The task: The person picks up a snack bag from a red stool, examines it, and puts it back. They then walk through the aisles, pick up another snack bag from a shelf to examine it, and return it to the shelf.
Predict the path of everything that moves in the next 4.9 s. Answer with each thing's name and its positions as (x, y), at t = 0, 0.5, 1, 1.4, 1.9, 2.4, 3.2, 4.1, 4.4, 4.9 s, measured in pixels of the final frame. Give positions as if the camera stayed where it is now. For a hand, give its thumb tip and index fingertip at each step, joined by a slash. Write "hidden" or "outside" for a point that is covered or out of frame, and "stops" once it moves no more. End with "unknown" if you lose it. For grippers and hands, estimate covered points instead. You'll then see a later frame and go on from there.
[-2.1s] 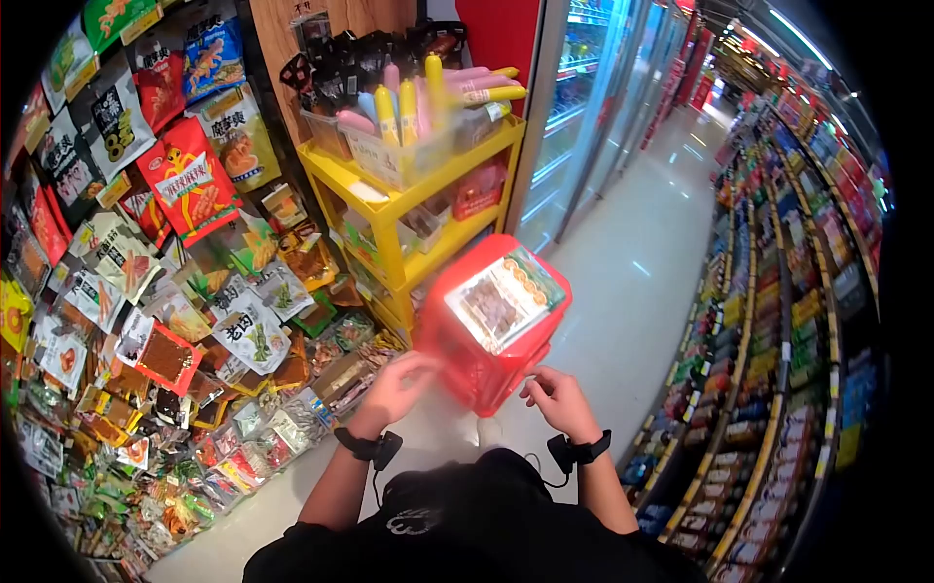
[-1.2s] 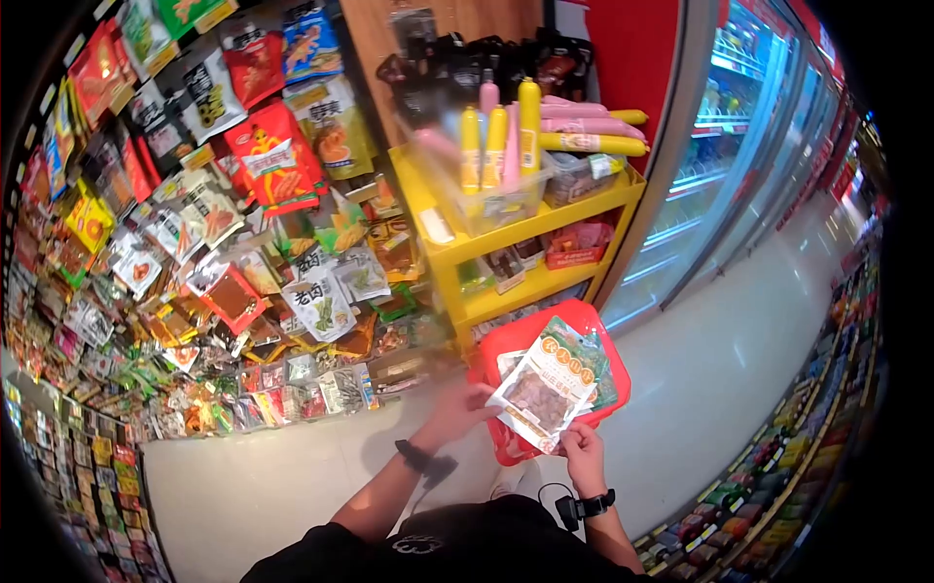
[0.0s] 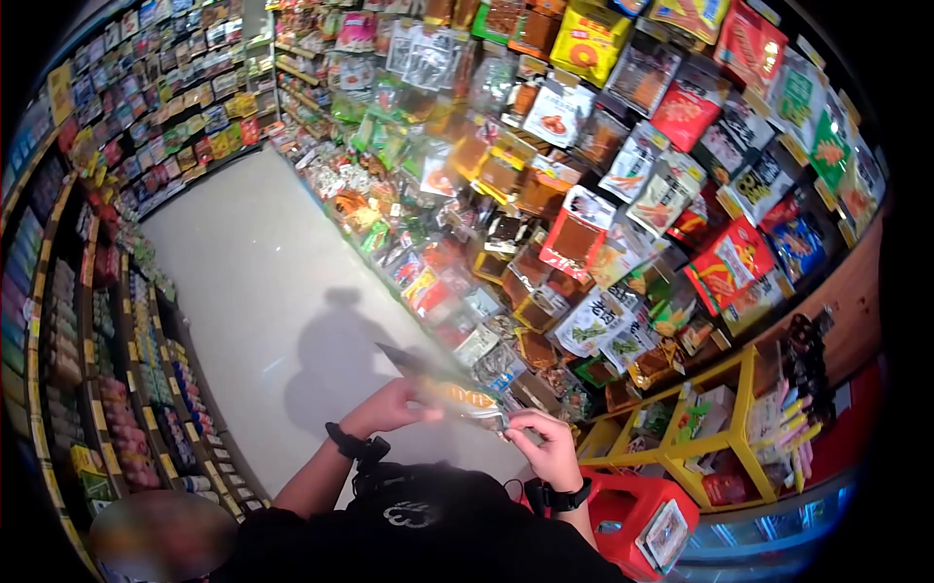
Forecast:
green and white dried plum bag: (455, 395) (436, 340) (403, 260) (365, 255) (269, 220) (254, 216) (241, 150) (204, 154) (188, 151) (202, 132)
left hand: (439, 413)/(444, 398) (415, 354)/(417, 343) (417, 284)/(408, 264) (354, 272)/(351, 264) (269, 235)/(268, 233) (230, 227)/(233, 222) (244, 161)/(244, 164) (211, 155)/(206, 157) (185, 157)/(185, 157) (187, 139)/(188, 141)
right hand: (511, 429)/(511, 421) (484, 344)/(480, 335) (469, 259)/(463, 251) (402, 248)/(398, 245) (306, 196)/(293, 192) (277, 200)/(271, 203) (277, 133)/(274, 135) (229, 126)/(227, 128) (210, 130)/(210, 134) (215, 128)/(220, 129)

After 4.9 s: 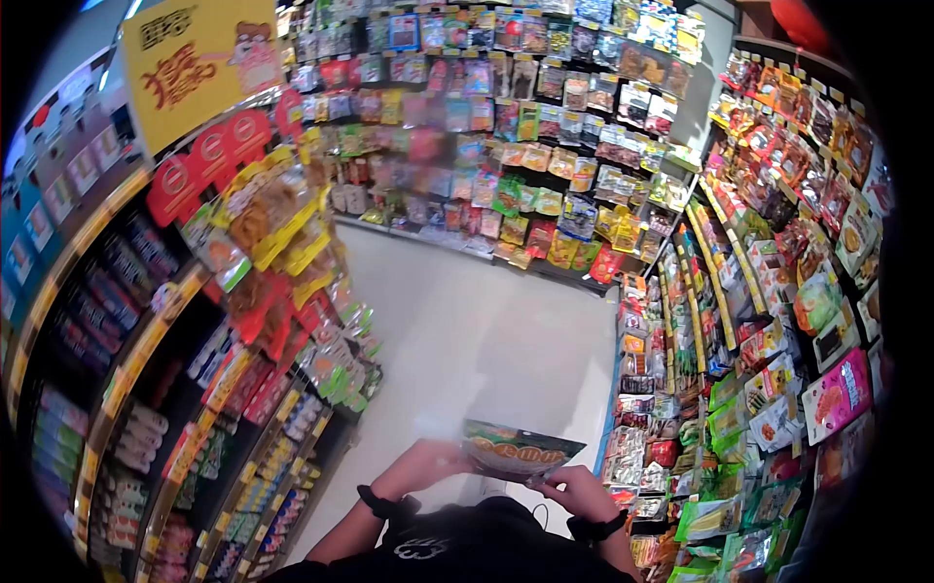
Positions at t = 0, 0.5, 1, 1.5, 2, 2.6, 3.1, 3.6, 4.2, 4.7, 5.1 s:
green and white dried plum bag: (514, 452) (576, 336) (588, 269) (543, 228) (547, 186) (591, 167) (592, 145) (582, 107) (577, 94) stops
left hand: (467, 463)/(468, 458) (528, 350)/(526, 349) (563, 291)/(559, 296) (529, 260)/(529, 265) (535, 211)/(533, 214) (579, 180)/(576, 183) (580, 165)/(578, 165) (569, 119)/(568, 117) (563, 104)/(562, 102) (563, 107)/(561, 105) (556, 113)/(553, 108)
right hand: (539, 485)/(547, 486) (580, 374)/(582, 378) (614, 306)/(613, 309) (582, 255)/(581, 257) (574, 211)/(576, 213) (608, 194)/(611, 197) (610, 167)/(611, 169) (598, 126)/(598, 128) (591, 113)/(591, 114) (591, 116)/(589, 113) (598, 123)/(594, 116)

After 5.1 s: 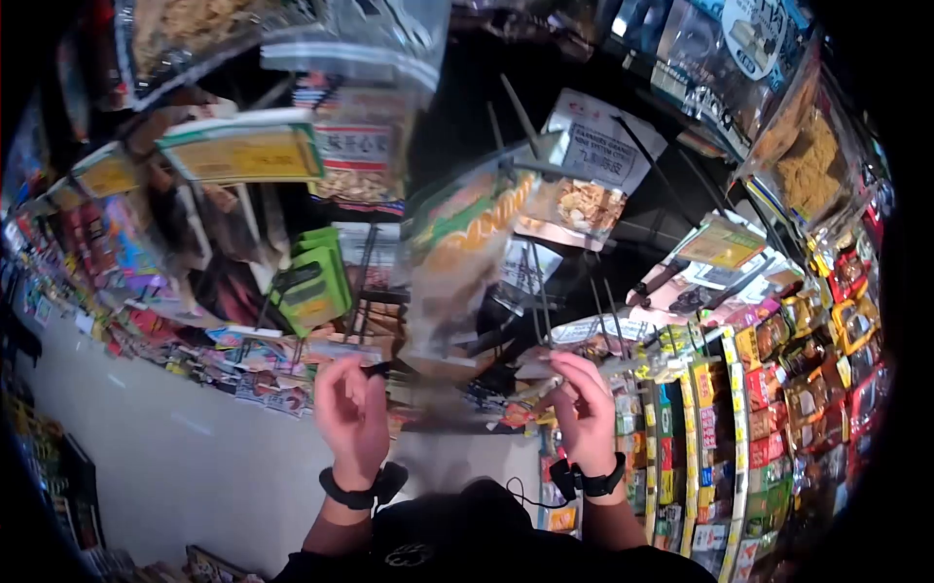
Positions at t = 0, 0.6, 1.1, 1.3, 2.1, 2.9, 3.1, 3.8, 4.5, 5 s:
left hand: (377, 379)/(360, 357) (460, 461)/(459, 462) outside outside unknown
right hand: (562, 389)/(554, 358) (595, 501)/(590, 493) outside outside unknown

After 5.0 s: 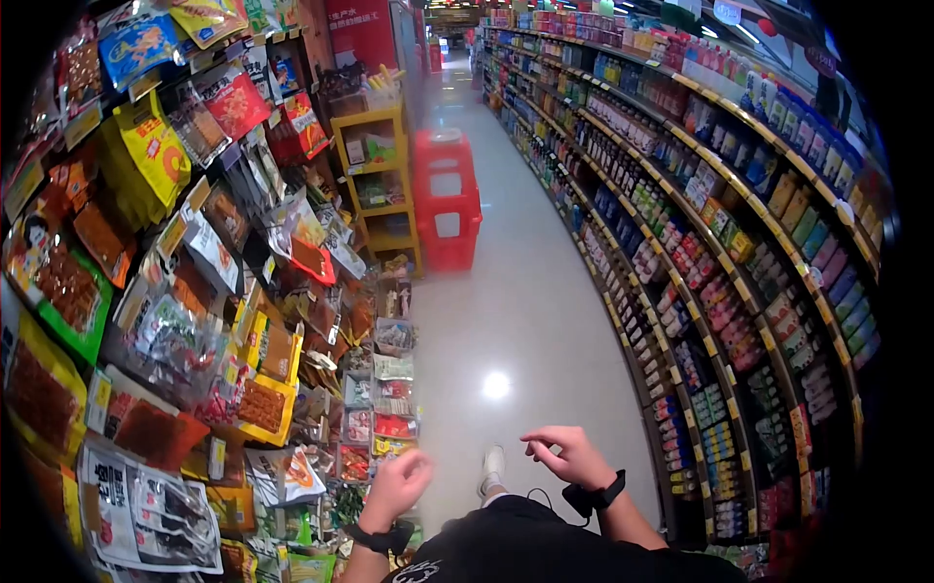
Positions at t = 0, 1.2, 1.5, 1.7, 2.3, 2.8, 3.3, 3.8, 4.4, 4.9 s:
green and white dried plum bag: hidden (446, 137) (446, 137) (446, 137) (446, 137) (446, 137) (446, 137) (446, 136) (466, 124) (530, 161)
left hand: (429, 466)/(425, 463) (423, 249)/(421, 252) (407, 212)/(407, 212) (410, 206)/(410, 205) (413, 171)/(413, 172) (425, 143)/(425, 144) (424, 137)/(423, 138) (433, 142)/(432, 145) (448, 138)/(448, 138) (496, 163)/(497, 162)
right hand: (535, 441)/(524, 436) (489, 225)/(484, 227) (471, 193)/(467, 195) (464, 188)/(460, 189) (466, 153)/(462, 154) (466, 135)/(464, 136) (464, 137)/(465, 140) (459, 137)/(457, 141) (471, 128)/(470, 130) (516, 171)/(518, 173)

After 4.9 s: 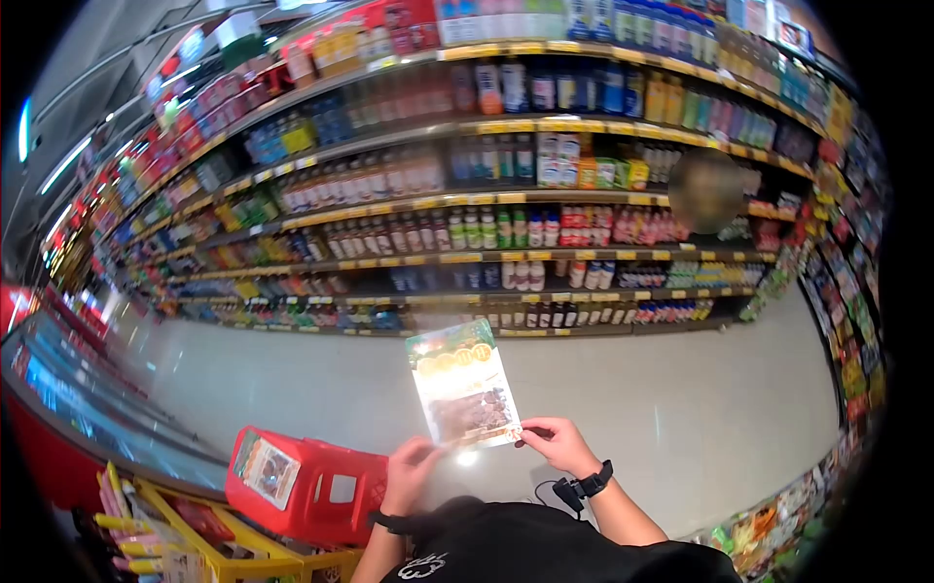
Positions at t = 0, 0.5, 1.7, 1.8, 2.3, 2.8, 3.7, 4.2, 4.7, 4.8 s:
green and white dried plum bag: (463, 385) (603, 341) (703, 324) (709, 317) (760, 323) (801, 303) (837, 298) (863, 298) (864, 287) (863, 288)
left hand: (438, 449)/(436, 446) (560, 389)/(557, 386) (686, 297)/(686, 292) (694, 294)/(696, 289) (750, 303)/(753, 299) (777, 306)/(776, 307) (820, 289)/(818, 289) (847, 295)/(847, 293) (852, 285)/(851, 285) (849, 287)/(850, 286)
right hand: (523, 431)/(515, 426) (633, 400)/(629, 397) (713, 340)/(714, 333) (724, 332)/(724, 325) (774, 341)/(773, 346) (807, 323)/(805, 329) (837, 311)/(835, 314) (863, 314)/(862, 316) (865, 303)/(864, 305) (865, 301)/(863, 304)

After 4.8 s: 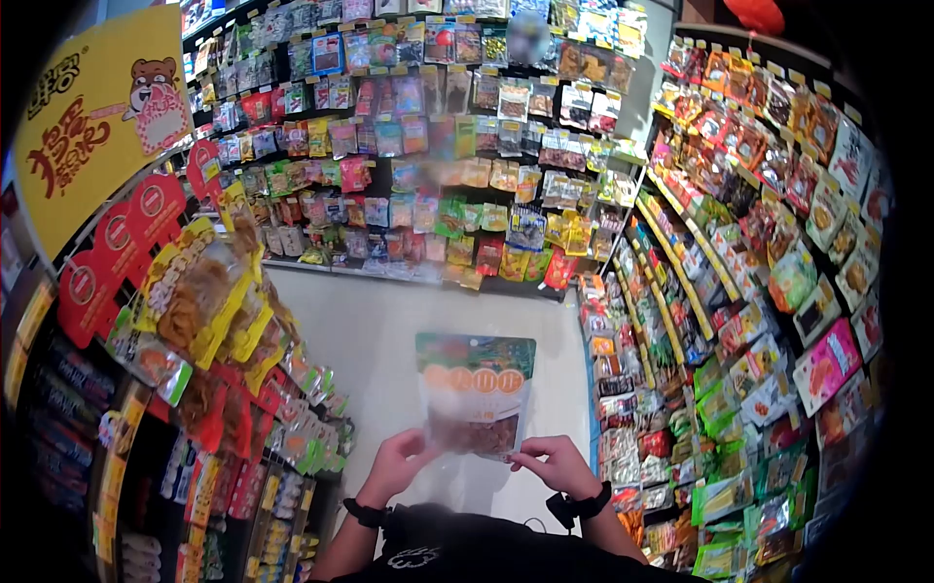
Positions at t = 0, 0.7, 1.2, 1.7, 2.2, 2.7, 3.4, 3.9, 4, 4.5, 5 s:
green and white dried plum bag: (474, 396) (476, 275) (513, 216) (514, 186) (505, 155) (511, 141) (517, 103) stops
left hand: (436, 451)/(434, 440) (444, 334)/(440, 333) (480, 266)/(474, 266) (490, 231)/(485, 232) (488, 188)/(487, 189) (496, 172)/(495, 171) (503, 127)/(500, 125) (500, 120)/(500, 118) (499, 121)/(498, 119) (492, 130)/(494, 128) (491, 135)/(494, 129)
right hand: (514, 455)/(512, 456) (500, 337)/(506, 343) (531, 261)/(535, 268) (532, 225)/(534, 230) (521, 187)/(523, 190) (525, 170)/(526, 172) (532, 125)/(529, 127) (528, 123)/(526, 123) (527, 124)/(526, 122) (519, 149)/(519, 146) (512, 153)/(513, 153)

